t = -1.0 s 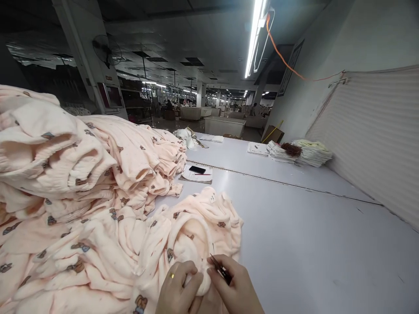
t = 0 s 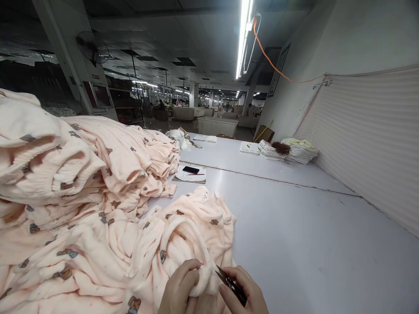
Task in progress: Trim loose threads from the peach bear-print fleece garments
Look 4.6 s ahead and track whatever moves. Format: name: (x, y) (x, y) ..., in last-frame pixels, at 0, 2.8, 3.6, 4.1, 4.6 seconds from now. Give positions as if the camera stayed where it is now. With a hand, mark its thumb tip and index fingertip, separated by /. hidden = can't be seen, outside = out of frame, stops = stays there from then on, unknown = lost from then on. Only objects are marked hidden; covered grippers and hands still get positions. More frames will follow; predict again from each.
black thread snips: (231, 284) (224, 241) (231, 227) (229, 229) (235, 242)
peach bear-print fleece garment: (185, 249) (185, 252) (190, 235) (187, 250) (191, 239)
left hand: (194, 284)/(201, 286) (178, 257)/(182, 261) (202, 246)/(209, 226) unknown
right hand: (218, 284)/(215, 276) (217, 238)/(216, 236) (223, 228)/(222, 225) (226, 223)/(224, 220) (230, 239)/(224, 236)

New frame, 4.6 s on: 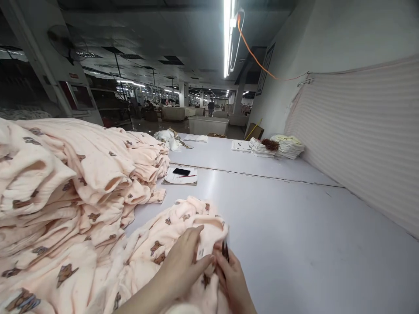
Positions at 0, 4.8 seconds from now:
black thread snips: (225, 251) (232, 270)
peach bear-print fleece garment: (177, 253) (186, 265)
left hand: (207, 261)/(207, 241) (215, 274)/(215, 282)
right hand: (219, 248)/(214, 245) (225, 266)/(222, 262)

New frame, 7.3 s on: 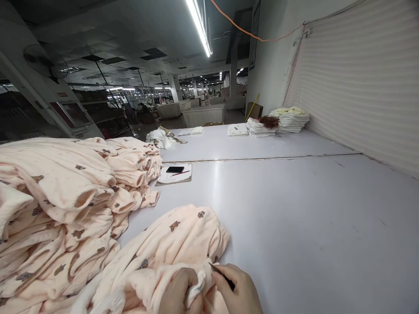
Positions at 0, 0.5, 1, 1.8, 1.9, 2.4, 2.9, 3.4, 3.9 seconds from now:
black thread snips: (224, 277) (221, 218) (216, 230) (221, 243) (223, 243) (223, 254) (223, 224) (194, 284) (207, 264)
peach bear-print fleece garment: (167, 260) (174, 243) (175, 245) (177, 247) (176, 248) (175, 253) (168, 270) (146, 288) (147, 279)
right hand: (215, 270)/(208, 271) (214, 217)/(211, 215) (214, 232)/(210, 228) (212, 243)/(211, 238) (215, 246)/(212, 236) (219, 253)/(212, 242) (225, 227)/(220, 223) (196, 288)/(189, 276) (208, 271)/(198, 267)

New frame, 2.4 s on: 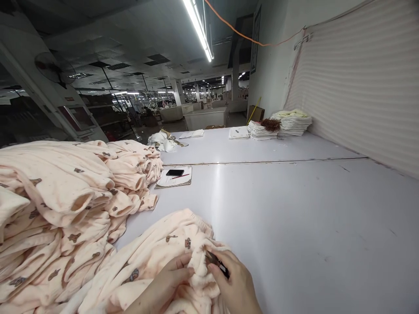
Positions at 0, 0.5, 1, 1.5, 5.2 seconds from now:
black thread snips: (218, 263) (219, 232) (184, 297) (200, 274) outside
peach bear-print fleece garment: (167, 262) (159, 281) (133, 300) (136, 289) outside
left hand: (197, 272)/(204, 260) (176, 306)/(182, 298) (171, 310)/(179, 288) (161, 291)/(167, 282) outside
right hand: (214, 263)/(207, 250) (221, 234)/(216, 230) (187, 301)/(180, 288) (201, 282)/(191, 278) outside

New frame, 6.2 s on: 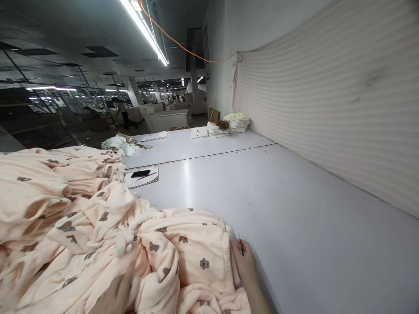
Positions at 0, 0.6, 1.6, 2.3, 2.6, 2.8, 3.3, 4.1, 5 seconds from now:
black thread snips: (242, 247) (230, 261) (208, 283) (201, 286) (195, 293) (199, 297) (192, 288) (195, 302) (195, 288)
peach bear-print fleece garment: (167, 260) (176, 252) (168, 267) (162, 269) (162, 267) (161, 269) (159, 270) (164, 265) (163, 267)
left hand: (178, 272)/(182, 263) (201, 266)/(208, 251) (183, 285)/(191, 272) (177, 291)/(191, 281) (174, 275)/(177, 269) (174, 274)/(176, 272) (172, 284)/(171, 272) (181, 265)/(181, 262) (175, 271)/(175, 258)
right hand: (233, 243)/(232, 244) (223, 257)/(220, 255) (202, 280)/(198, 273) (200, 283)/(196, 274) (192, 289)/(194, 288) (188, 297)/(190, 284) (189, 288)/(186, 276) (191, 296)/(189, 292) (193, 286)/(189, 276)

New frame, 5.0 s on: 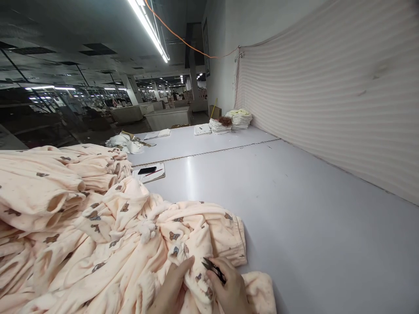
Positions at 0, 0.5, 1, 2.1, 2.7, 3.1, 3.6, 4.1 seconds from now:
black thread snips: (215, 270) (254, 240) (239, 255) (232, 252) (224, 254) (217, 259) (220, 253) (223, 258)
peach bear-print fleece garment: (183, 253) (181, 249) (188, 242) (187, 245) stops
right hand: (213, 269)/(208, 260) (243, 236)/(244, 240) (234, 251)/(232, 243) (228, 249)/(223, 245) (223, 254)/(219, 245) (215, 257)/(211, 259) (220, 257)/(217, 240) (216, 260)/(214, 248)

